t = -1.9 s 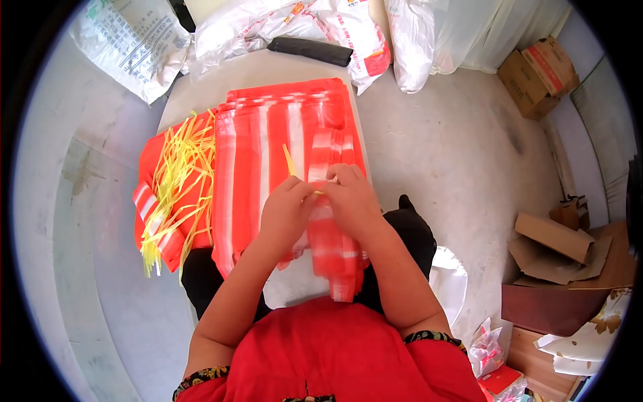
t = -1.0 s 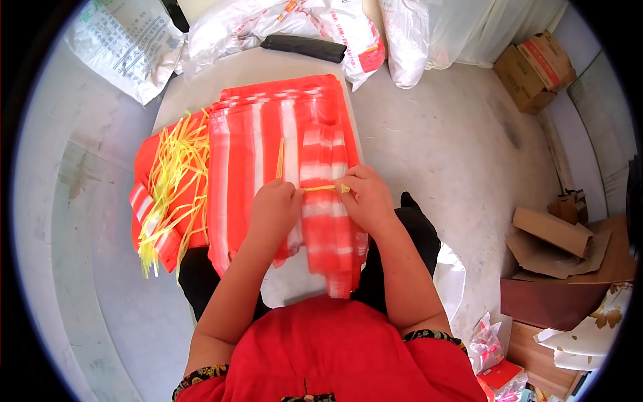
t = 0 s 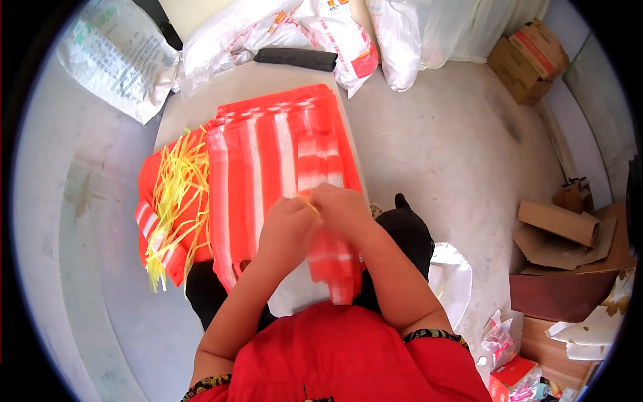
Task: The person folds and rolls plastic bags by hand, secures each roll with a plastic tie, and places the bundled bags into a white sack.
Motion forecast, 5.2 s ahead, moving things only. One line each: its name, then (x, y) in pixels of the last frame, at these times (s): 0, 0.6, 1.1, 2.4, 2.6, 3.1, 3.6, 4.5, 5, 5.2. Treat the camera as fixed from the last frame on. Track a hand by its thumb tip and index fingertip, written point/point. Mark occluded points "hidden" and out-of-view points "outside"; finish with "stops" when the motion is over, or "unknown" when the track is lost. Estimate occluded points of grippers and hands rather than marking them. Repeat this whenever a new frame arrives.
folded roll of red-and-white striped bags: (327, 217) (326, 218) (324, 222) (325, 217) (323, 216) (310, 223) (320, 234) (327, 227) stops
yellow plastic tie: (311, 205) (325, 207) (309, 195) (312, 205) (312, 205) (302, 213) (312, 221) (314, 213) stops
left hand: (318, 223)/(315, 221) (306, 207)/(306, 197) (307, 203)/(305, 205) (286, 196)/(280, 188) (305, 229)/(298, 212) (303, 246)/(315, 230) (312, 257)/(315, 236) (321, 268)/(324, 253) (323, 269)/(323, 253) (325, 273)/(325, 255)
right hand: (313, 210)/(317, 204) (312, 204)/(314, 200) (316, 200)/(304, 189) (337, 203)/(334, 184) (337, 203)/(341, 184) (371, 211)/(342, 195) (330, 217)/(332, 184) (319, 244)/(310, 214) (303, 212)/(301, 186) (308, 173)/(316, 156)

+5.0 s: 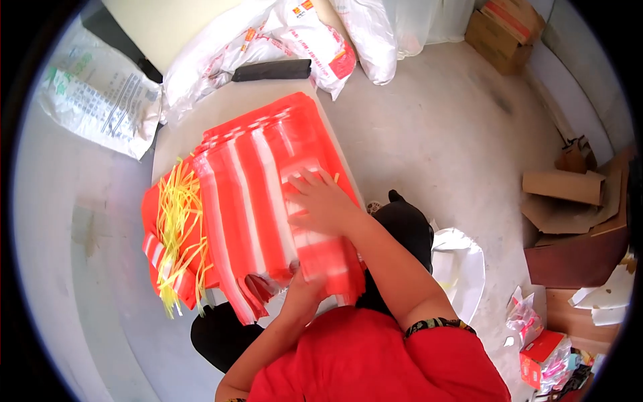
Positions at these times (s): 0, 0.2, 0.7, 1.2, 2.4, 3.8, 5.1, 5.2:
folded roll of red-and-white striped bags: (320, 229) (318, 231) (327, 228) (475, 216) (441, 282) (440, 277) hidden hidden
yellow plastic tie: (305, 218) (305, 218) (320, 215) (478, 202) (442, 282) (440, 276) hidden hidden
left hand: (322, 273)/(322, 257) (325, 277)/(324, 259) (336, 275)/(339, 256) (359, 302)/(366, 294) (372, 298)/(376, 292) (279, 334)/(281, 337) (226, 328)/(226, 326) (226, 325)/(227, 324)
right hand: (293, 220)/(289, 195) (294, 181)/(300, 163) (339, 242)/(338, 203) (488, 254)/(488, 215) (442, 303)/(445, 290) (430, 292)/(434, 287) (384, 242)/(383, 231) (386, 241)/(385, 231)

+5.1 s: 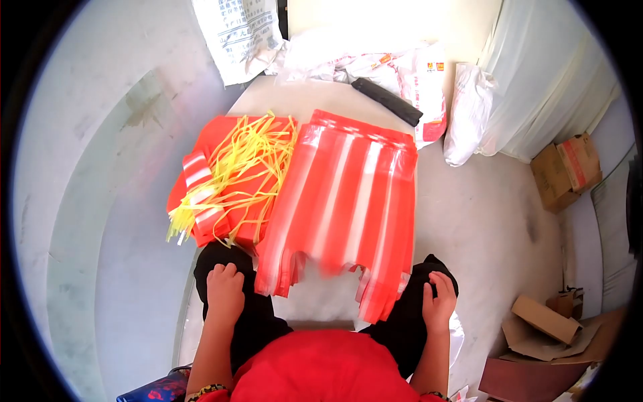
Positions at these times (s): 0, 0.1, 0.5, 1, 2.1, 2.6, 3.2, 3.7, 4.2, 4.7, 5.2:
left hand: (237, 286)/(239, 285) (238, 284)/(241, 283) (238, 276)/(241, 276) (238, 287)/(241, 287) (264, 222)/(250, 186) (263, 222)/(250, 210) (252, 188)/(251, 185) (242, 169)/(231, 163) (268, 201)/(264, 200) (251, 209)/(245, 208) (240, 206)/(234, 204)

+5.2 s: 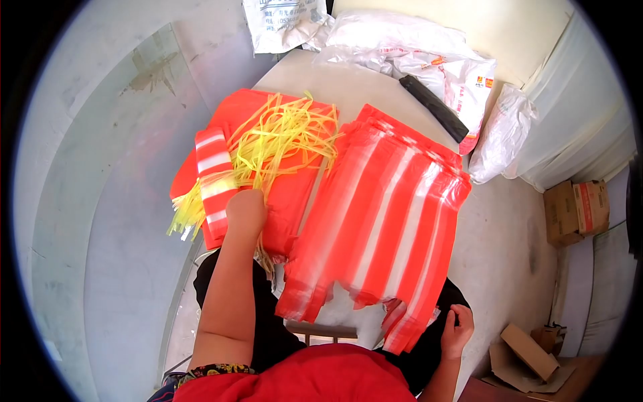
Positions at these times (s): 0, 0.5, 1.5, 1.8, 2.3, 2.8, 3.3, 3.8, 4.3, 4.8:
left hand: (262, 206)/(255, 202) (260, 181)/(250, 174) (238, 176)/(239, 164) (247, 185)/(247, 166) (331, 206)/(329, 175) (342, 217)/(342, 181) (348, 229)/(355, 189) (354, 232)/(356, 191) stops

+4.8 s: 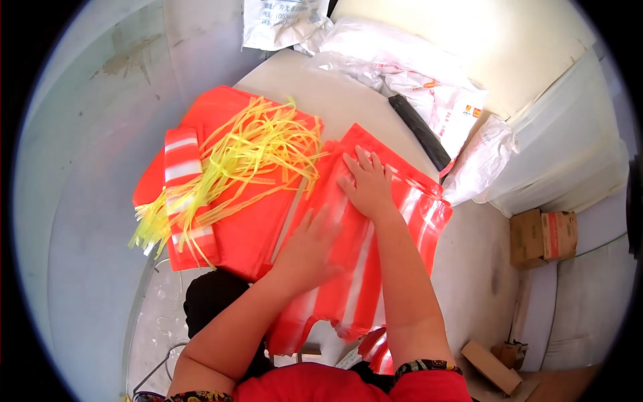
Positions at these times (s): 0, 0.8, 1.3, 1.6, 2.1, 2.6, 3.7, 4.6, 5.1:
left hand: (338, 269)/(340, 225) (338, 269)/(340, 227) (336, 265)/(340, 225) (324, 244)/(324, 212) (305, 240)/(300, 206) (312, 248)/(321, 239) (330, 296)/(335, 282) (350, 322)/(355, 311) (348, 318)/(349, 312)
right hand: (340, 180)/(348, 156) (404, 223)/(415, 197) (421, 194)/(431, 178) (381, 262)/(386, 230) (310, 322)/(296, 309) (300, 329)/(286, 322) (365, 310)/(369, 295) (366, 332)/(365, 324) (374, 320)/(371, 318)

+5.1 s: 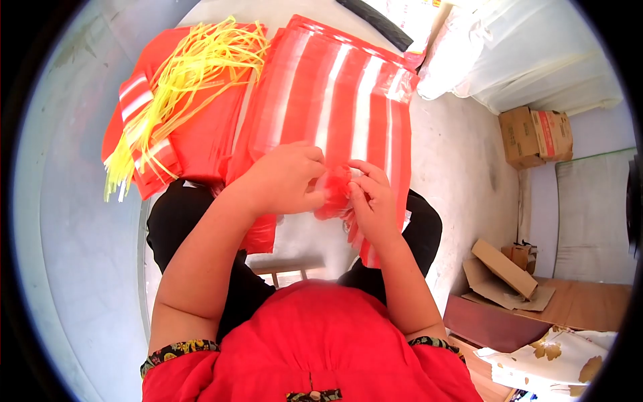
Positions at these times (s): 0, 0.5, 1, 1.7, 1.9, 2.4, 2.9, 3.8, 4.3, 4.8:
left hand: (316, 184)/(316, 178) (326, 170)/(313, 174) (325, 158)/(322, 169) (314, 198)/(322, 192) (315, 197)/(325, 191) (315, 197)/(320, 193) (310, 199)/(329, 190) (323, 171)/(319, 168) (322, 172)/(328, 158) (304, 180)/(317, 167)
right hand: (350, 186)/(346, 185) (425, 184)/(415, 175) (417, 176)/(417, 163) (394, 224)/(395, 200) (376, 179)/(366, 165) (358, 163)/(345, 147) (343, 169)/(337, 144) (340, 212)/(336, 205) (336, 201)/(330, 180) (341, 190)/(334, 167)

